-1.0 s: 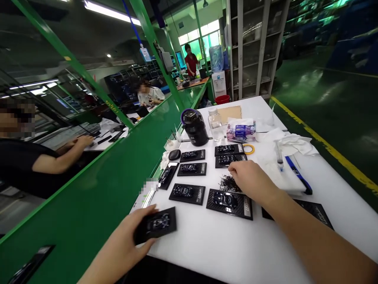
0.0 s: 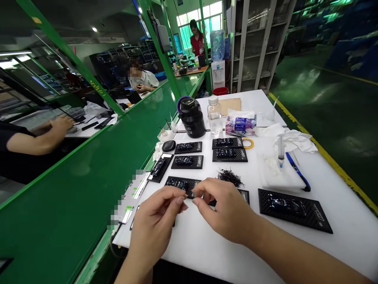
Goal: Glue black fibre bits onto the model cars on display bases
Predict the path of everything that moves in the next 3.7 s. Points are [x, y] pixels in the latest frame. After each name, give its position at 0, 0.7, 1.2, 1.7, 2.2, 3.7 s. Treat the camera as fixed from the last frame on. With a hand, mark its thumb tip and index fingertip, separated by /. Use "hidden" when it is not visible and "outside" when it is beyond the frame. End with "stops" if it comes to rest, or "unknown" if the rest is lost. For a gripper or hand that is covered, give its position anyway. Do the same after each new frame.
black model car on display base: [242, 196] [242, 196] [242, 196] [242, 196] [224, 194] [219, 224]
left hand: [181, 197]/[185, 194] [190, 203]/[195, 194] [186, 205]/[186, 212] [187, 205]/[185, 213] [187, 227]/[192, 224] [214, 219]/[212, 205]
right hand: [198, 201]/[193, 197] [203, 202]/[204, 208] [194, 208]/[195, 211] [192, 212]/[192, 214] [242, 211]/[238, 196] [234, 251]/[222, 227]

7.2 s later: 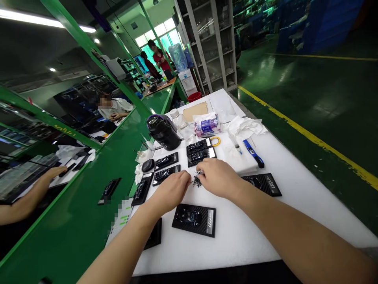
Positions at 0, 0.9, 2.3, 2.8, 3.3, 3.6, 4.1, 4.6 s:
left hand: [188, 182]/[189, 185] [179, 186]/[177, 194] [190, 223]/[194, 218] [190, 220]/[193, 219] [190, 219]/[190, 212] [190, 218]/[189, 211] [191, 218]/[190, 210] [192, 215]/[187, 207]
right hand: [201, 174]/[198, 175] [183, 188]/[182, 194] [213, 235]/[198, 219] stops

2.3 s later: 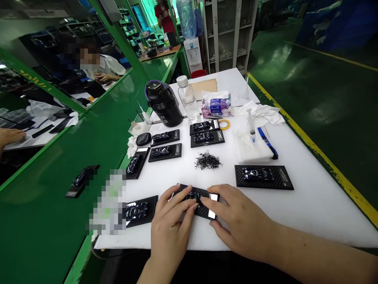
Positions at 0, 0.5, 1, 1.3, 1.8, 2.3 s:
left hand: [191, 205]/[196, 201] [191, 202]/[194, 201] [191, 201]/[192, 194] [191, 199]/[191, 193] [191, 199]/[191, 192] [193, 197]/[187, 188]

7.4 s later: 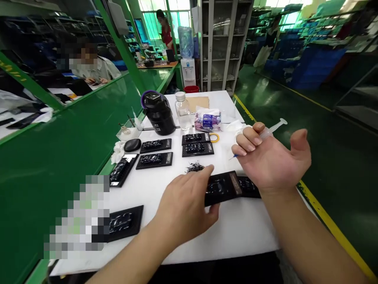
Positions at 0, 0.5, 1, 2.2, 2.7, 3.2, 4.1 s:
black model car on display base: [119, 223] [119, 223] [119, 223] [119, 223] [119, 223] [127, 223] [147, 223]
black model car on display base: [220, 189] [218, 182] [217, 184] hidden hidden [148, 197] [148, 197]
clear glue syringe: [265, 134] [266, 152] [261, 154] [258, 135] [243, 154] [243, 158] [158, 175]
left hand: [206, 204]/[206, 168] [214, 193]/[209, 160] [213, 192]/[208, 170] unknown
right hand: [302, 124]/[263, 138] [300, 129]/[264, 166] [283, 132]/[260, 169] [265, 121]/[249, 133] [233, 140]/[238, 146] [235, 136]/[241, 144] [165, 158]/[163, 178]

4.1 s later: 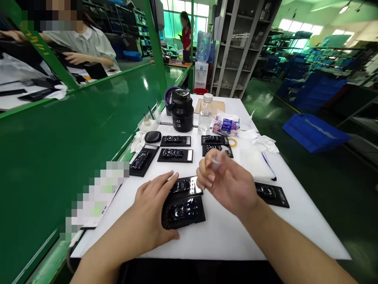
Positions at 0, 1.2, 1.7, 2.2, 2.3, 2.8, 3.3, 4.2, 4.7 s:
black model car on display base: [183, 211] [155, 237] [171, 232] [185, 227] [187, 226] [206, 212] [202, 214] [207, 218] [208, 218]
clear glue syringe: [215, 165] hidden hidden [291, 158] [292, 159] [299, 161] [308, 163] [258, 201] [251, 200]
right hand: [227, 150]/[216, 169] [263, 153]/[271, 163] [257, 155]/[264, 161] [299, 146]/[295, 162] [303, 148]/[298, 163] [256, 162]/[266, 171] [301, 154]/[293, 179] [263, 178]/[243, 207] [247, 178]/[240, 207]

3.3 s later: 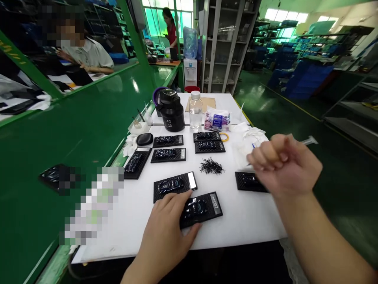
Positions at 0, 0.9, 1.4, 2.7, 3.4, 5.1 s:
black model car on display base: [198, 210] [202, 213] [203, 213] [202, 212] [174, 202] [170, 203]
clear glue syringe: [286, 151] [245, 191] [239, 191] [221, 192] hidden [249, 145]
left hand: [193, 220]/[192, 193] [201, 214]/[193, 192] [201, 213]/[191, 192] [196, 217]/[195, 199] [167, 213]/[177, 169] unknown
right hand: [273, 144]/[272, 167] [243, 169]/[230, 198] [228, 171]/[227, 199] [220, 191]/[221, 195] [235, 141]/[236, 137] [206, 156]/[211, 157]

